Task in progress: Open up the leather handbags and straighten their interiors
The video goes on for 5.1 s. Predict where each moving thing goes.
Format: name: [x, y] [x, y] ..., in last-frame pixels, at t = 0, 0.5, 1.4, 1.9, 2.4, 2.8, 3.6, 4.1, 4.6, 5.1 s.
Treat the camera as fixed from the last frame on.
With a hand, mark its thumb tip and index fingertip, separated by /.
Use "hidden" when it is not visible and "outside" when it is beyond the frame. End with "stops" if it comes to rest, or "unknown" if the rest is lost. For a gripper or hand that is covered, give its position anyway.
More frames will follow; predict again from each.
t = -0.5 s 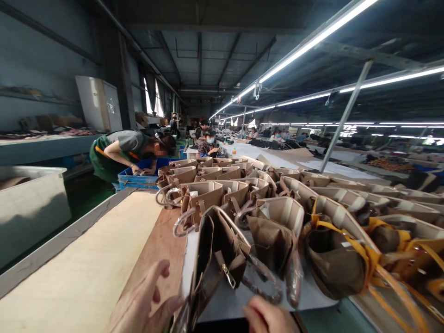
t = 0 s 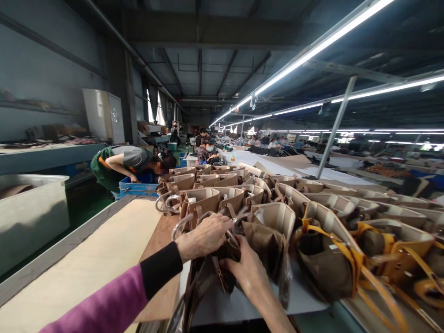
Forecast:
taupe leather handbag: [219, 268] [221, 271] [222, 270] [227, 273] [226, 274] [225, 269] [223, 265] stops
left hand: [221, 237]/[228, 237] [217, 240]/[227, 237] [222, 244]/[225, 247] [228, 249]/[244, 253] unknown
right hand: [228, 261]/[231, 239] [244, 260]/[234, 245] [243, 252]/[236, 241] [247, 256]/[243, 249] [245, 254]/[241, 244] [243, 248]/[239, 243] [249, 252]/[242, 245] [249, 253]/[241, 244] [252, 254]/[249, 241] [246, 251]/[247, 243]

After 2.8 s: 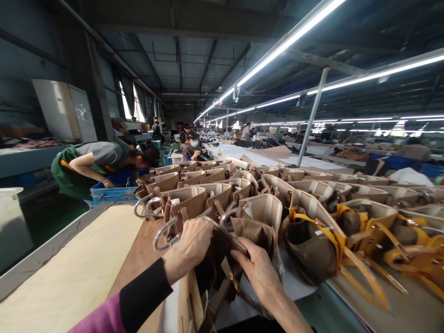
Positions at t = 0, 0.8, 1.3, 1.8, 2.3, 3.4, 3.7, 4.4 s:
left hand: [210, 236]/[214, 233] [184, 237]/[208, 229] [199, 236]/[199, 238] [200, 230]/[199, 230] [200, 229]/[199, 227] [193, 235]/[192, 233] [194, 235]/[192, 233] [194, 232]/[192, 230]
right hand: [233, 250]/[228, 244] [239, 253]/[231, 245] [239, 254]/[231, 245] [242, 254]/[238, 240] [236, 251]/[236, 243] [238, 252]/[225, 246] [237, 254]/[226, 249] [231, 256]/[221, 260]

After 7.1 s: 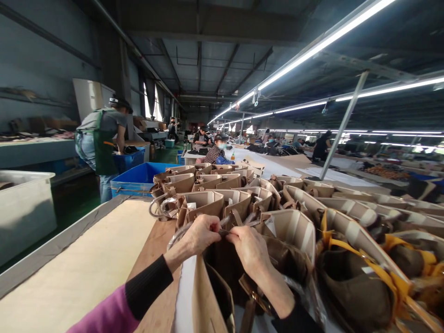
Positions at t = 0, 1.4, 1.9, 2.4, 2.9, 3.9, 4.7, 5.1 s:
taupe leather handbag: [229, 280] [243, 298] [228, 281] [231, 293] [216, 306] [211, 298] [220, 305] [222, 297]
left hand: [216, 239]/[213, 237] [234, 246]/[236, 225] outside/[192, 268] [183, 295]/[197, 284] [177, 302]/[190, 281] [198, 277]/[207, 275] [210, 264]/[213, 266] [222, 265]/[222, 267]
right hand: [230, 236]/[229, 243] [245, 238]/[244, 243] [236, 226]/[242, 234] [281, 273]/[289, 294] [253, 277]/[242, 254] [221, 262]/[223, 272] [227, 253]/[223, 264] [259, 277]/[252, 256]

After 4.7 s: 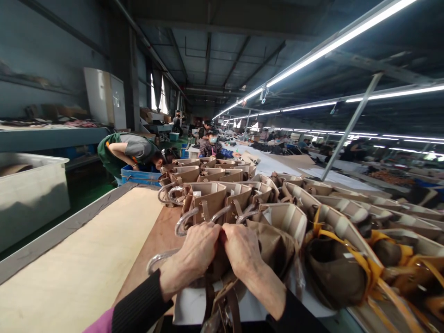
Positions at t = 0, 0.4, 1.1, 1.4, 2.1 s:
taupe leather handbag: [221, 268] [223, 264] [233, 262] [236, 263] [217, 270]
left hand: [214, 239]/[216, 241] [223, 240]/[223, 242] [224, 238]/[230, 238] [226, 241]/[235, 241] [208, 246]/[216, 243]
right hand: [228, 230]/[225, 239] [253, 251]/[249, 236] [256, 246]/[256, 255] [258, 248]/[256, 255] [236, 242]/[232, 237]

